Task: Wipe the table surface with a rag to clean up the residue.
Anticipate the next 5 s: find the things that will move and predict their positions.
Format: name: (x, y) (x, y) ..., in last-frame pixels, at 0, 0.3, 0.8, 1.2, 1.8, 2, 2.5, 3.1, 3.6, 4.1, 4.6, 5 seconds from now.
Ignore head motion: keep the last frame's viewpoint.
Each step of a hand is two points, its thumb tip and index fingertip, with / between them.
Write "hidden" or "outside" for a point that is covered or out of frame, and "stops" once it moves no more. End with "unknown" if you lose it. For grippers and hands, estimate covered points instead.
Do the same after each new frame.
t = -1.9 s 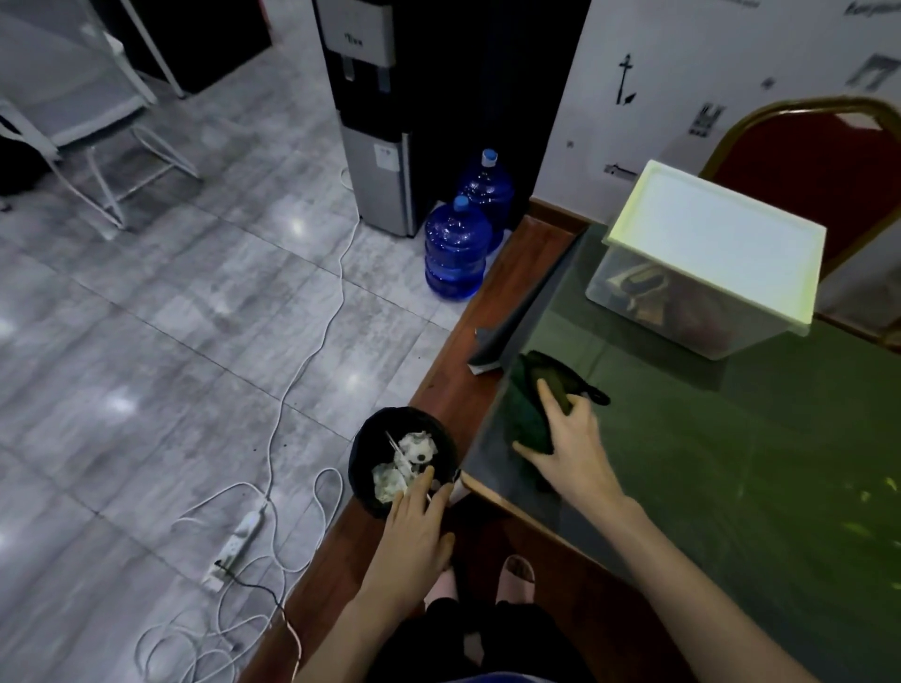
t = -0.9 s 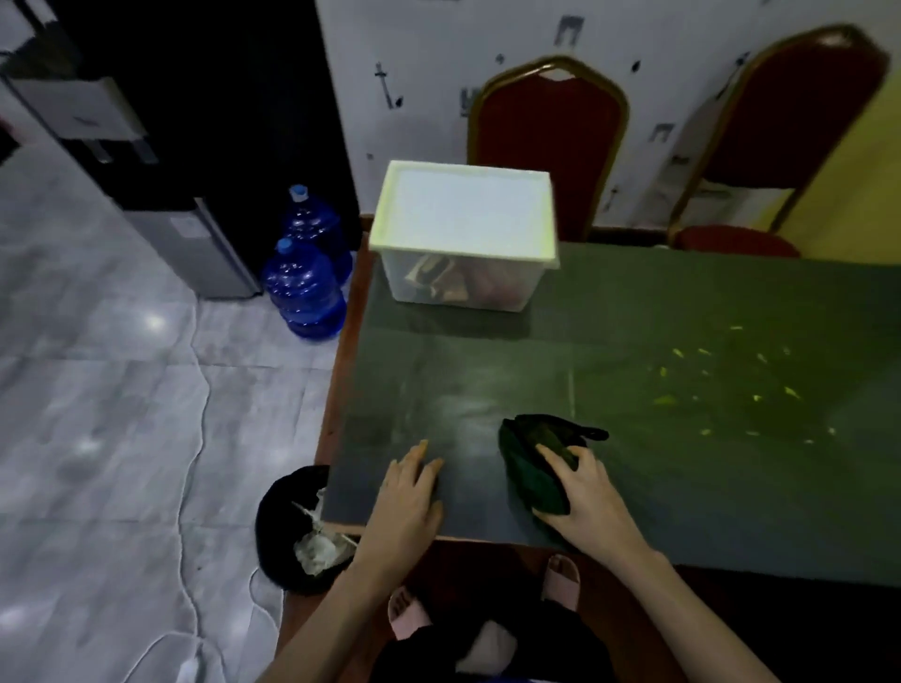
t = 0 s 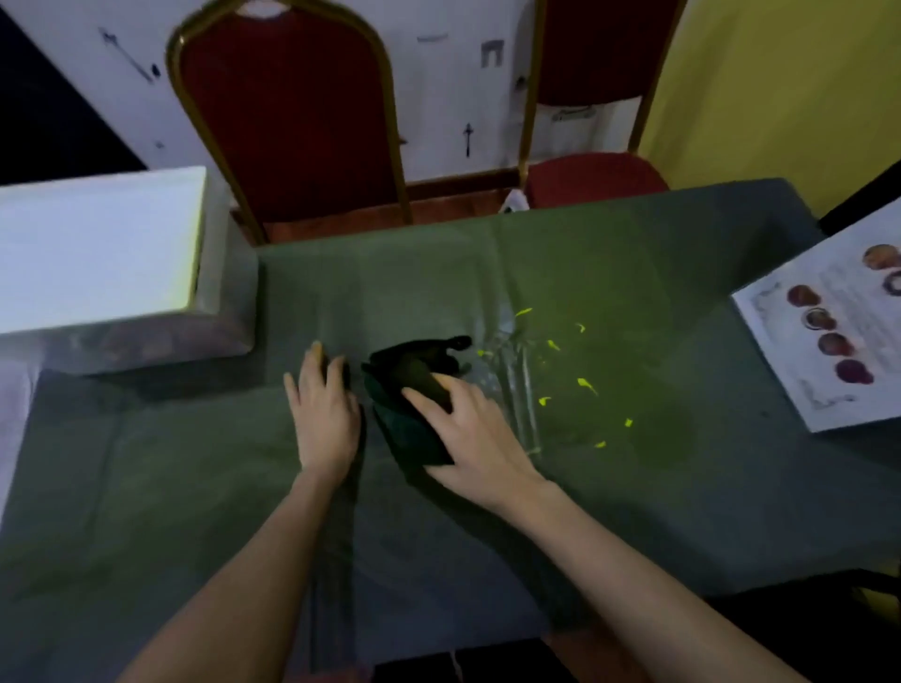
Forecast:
dark green rag: (415, 399) (395, 407) (445, 383) (463, 385) (555, 353) (413, 409) (609, 341) (694, 405) (579, 432) (521, 423) (668, 421) (463, 357)
left hand: (341, 399)/(337, 368) (330, 396)/(322, 366) (327, 398)/(319, 371) (326, 397)/(318, 372) (327, 396)/(318, 370) (325, 399)/(316, 371) (323, 395)/(315, 371) (347, 387)/(332, 369) (383, 393)/(370, 367) (386, 391)/(370, 366) (389, 391)/(373, 366) (378, 393)/(370, 372)
right hand: (425, 463)/(411, 389) (365, 471)/(371, 406) (462, 440)/(446, 399) (461, 435)/(453, 398) (538, 396)/(540, 365) (407, 461)/(398, 434) (601, 378)/(603, 349) (697, 452)/(696, 414) (598, 494)/(589, 452) (510, 476)/(510, 441) (647, 460)/(658, 432) (463, 398)/(458, 370)

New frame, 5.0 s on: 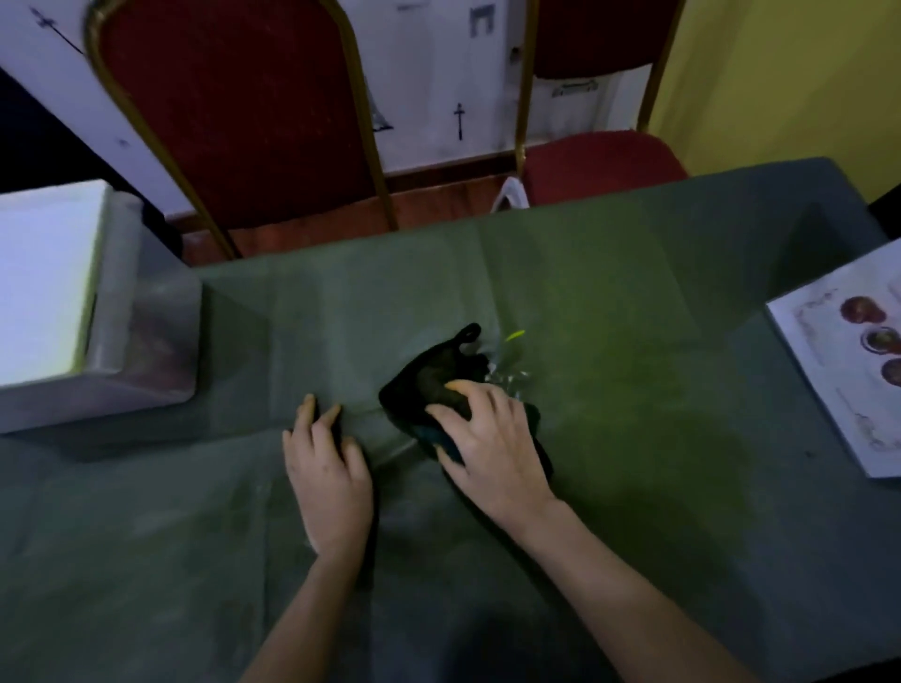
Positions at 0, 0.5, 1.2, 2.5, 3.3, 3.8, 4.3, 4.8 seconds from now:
dark green rag: (443, 397) (605, 346) (580, 265) (485, 341) (632, 363) (531, 509) (548, 526) (621, 604)
left hand: (342, 442)/(334, 415) (345, 396)/(335, 371) (344, 395)/(333, 372) (345, 395)/(332, 372) (344, 393)/(332, 369) (344, 398)/(333, 369) (341, 401)/(331, 369) (560, 592)/(622, 543)
right hand: (444, 449)/(438, 413) (604, 391)/(612, 358) (566, 300)/(579, 274) (491, 387)/(488, 361) (620, 409)/(627, 373) (550, 592)/(527, 536) (586, 613)/(639, 526) (688, 661)/(696, 592)

